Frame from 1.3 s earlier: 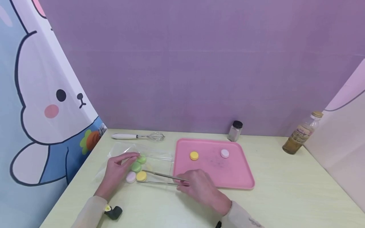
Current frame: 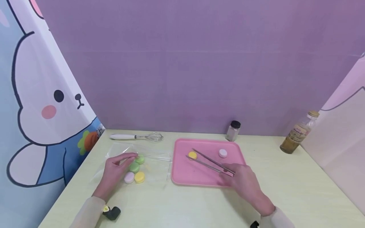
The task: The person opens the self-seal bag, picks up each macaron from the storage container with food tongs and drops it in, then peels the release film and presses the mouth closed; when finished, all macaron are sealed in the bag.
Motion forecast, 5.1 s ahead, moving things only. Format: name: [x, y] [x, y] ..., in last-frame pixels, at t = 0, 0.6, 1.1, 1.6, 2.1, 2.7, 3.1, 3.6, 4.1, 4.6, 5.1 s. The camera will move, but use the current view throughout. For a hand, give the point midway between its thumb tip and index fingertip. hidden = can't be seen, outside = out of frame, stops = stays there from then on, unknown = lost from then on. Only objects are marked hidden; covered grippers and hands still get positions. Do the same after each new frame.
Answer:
metal food tongs: [214, 165] [214, 166] [214, 166] [212, 166] [200, 172] [179, 173] [171, 171] [170, 172] [171, 172] [185, 173] [216, 174]
yellow macaron: [192, 155] [192, 155] [192, 156] [188, 155] [174, 162] [153, 167] [146, 166] stops
right hand: [220, 171] [218, 172] [218, 173] [217, 174] [206, 180] [185, 179] [175, 177] [173, 178] [174, 178] [192, 179] [220, 181]

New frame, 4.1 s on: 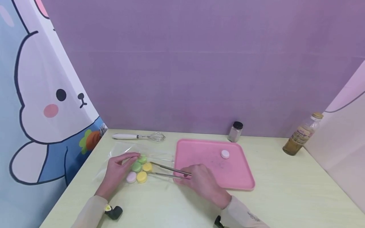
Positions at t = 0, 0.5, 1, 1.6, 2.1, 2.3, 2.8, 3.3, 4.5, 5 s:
metal food tongs: [173, 172] [186, 173] [218, 175] [242, 174] [248, 170] [248, 170] [248, 170] [247, 171] [196, 177] [181, 170]
pale purple macaron: [225, 154] [225, 154] [225, 154] [225, 154] [225, 154] [225, 154] [225, 154] [223, 155] [169, 165] [159, 160]
right hand: [176, 178] [194, 180] [223, 182] [247, 182] [253, 177] [252, 176] [252, 177] [252, 179] [201, 183] [188, 175]

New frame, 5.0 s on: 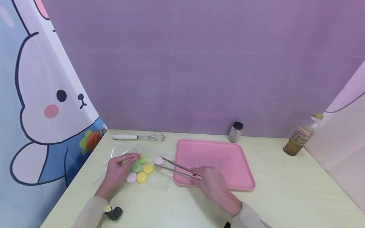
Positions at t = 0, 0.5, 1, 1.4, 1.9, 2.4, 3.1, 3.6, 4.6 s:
metal food tongs: [181, 170] [176, 167] [174, 167] [175, 168] [187, 174] [224, 180] [278, 176] [283, 176] [284, 177]
right hand: [188, 176] [181, 173] [177, 172] [180, 173] [195, 180] [230, 186] [284, 184] [289, 182] [289, 182]

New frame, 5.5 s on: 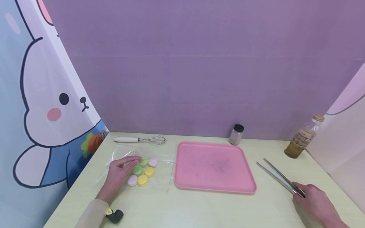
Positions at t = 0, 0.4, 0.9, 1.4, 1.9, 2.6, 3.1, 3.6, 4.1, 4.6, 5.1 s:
clear self-seal bag: [143, 169] [143, 169] [143, 169] [143, 169] [144, 170] [145, 172] [145, 172] [145, 173] [148, 179] [157, 190] [186, 192]
yellow macaron: [143, 181] [143, 181] [143, 181] [143, 181] [143, 181] [143, 181] [143, 181] [143, 181] [145, 187] [164, 203] [199, 196]
yellow macaron: [149, 172] [149, 172] [149, 172] [149, 172] [149, 172] [149, 172] [149, 172] [149, 172] [151, 177] [164, 191] [192, 185]
pale purple macaron: [153, 163] [153, 163] [153, 163] [153, 163] [153, 163] [153, 163] [153, 163] [153, 163] [153, 167] [161, 180] [181, 184]
left hand: [137, 160] [137, 160] [137, 160] [138, 160] [143, 161] [150, 153] [161, 149] [165, 153] [164, 157] [165, 163] [172, 164]
right hand: [293, 189] [294, 188] [282, 184] [247, 188] [212, 198] [179, 207] [160, 199] [156, 195] [162, 201] [183, 206] [216, 191]

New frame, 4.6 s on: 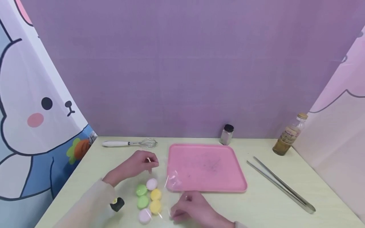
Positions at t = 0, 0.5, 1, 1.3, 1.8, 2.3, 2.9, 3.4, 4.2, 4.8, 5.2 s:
clear self-seal bag: [148, 194] [177, 194] [192, 192] [200, 189] [206, 185] [206, 185] [202, 187] [201, 192] [199, 193] stops
yellow macaron: [156, 207] [191, 198] [202, 193] [207, 195] [216, 214] [216, 216] [214, 215] [213, 217] stops
yellow macaron: [156, 194] [184, 187] [191, 193] [194, 195] [198, 209] [198, 210] [197, 211] [196, 212] stops
pale purple macaron: [152, 184] [173, 187] [179, 191] [183, 202] [184, 210] [184, 211] [183, 212] [182, 212] stops
left hand: [156, 166] [164, 167] [170, 170] [174, 169] [177, 170] [176, 165] [176, 167] [177, 171] stops
right hand: [175, 209] [208, 192] [226, 179] [238, 171] [248, 166] [248, 164] [210, 156] [178, 158] [178, 157] [177, 161] [177, 161]

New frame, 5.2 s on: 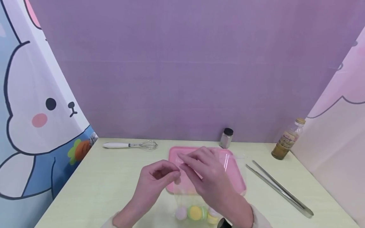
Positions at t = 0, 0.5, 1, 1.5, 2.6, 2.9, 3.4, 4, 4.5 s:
clear self-seal bag: [198, 193] [198, 193] [198, 193] [198, 193] [197, 193] [197, 193] [196, 191] [202, 187] [204, 187]
right hand: [178, 161] [180, 162] [180, 162] [182, 164] [185, 162] [186, 161] [194, 155] [221, 144] [240, 136]

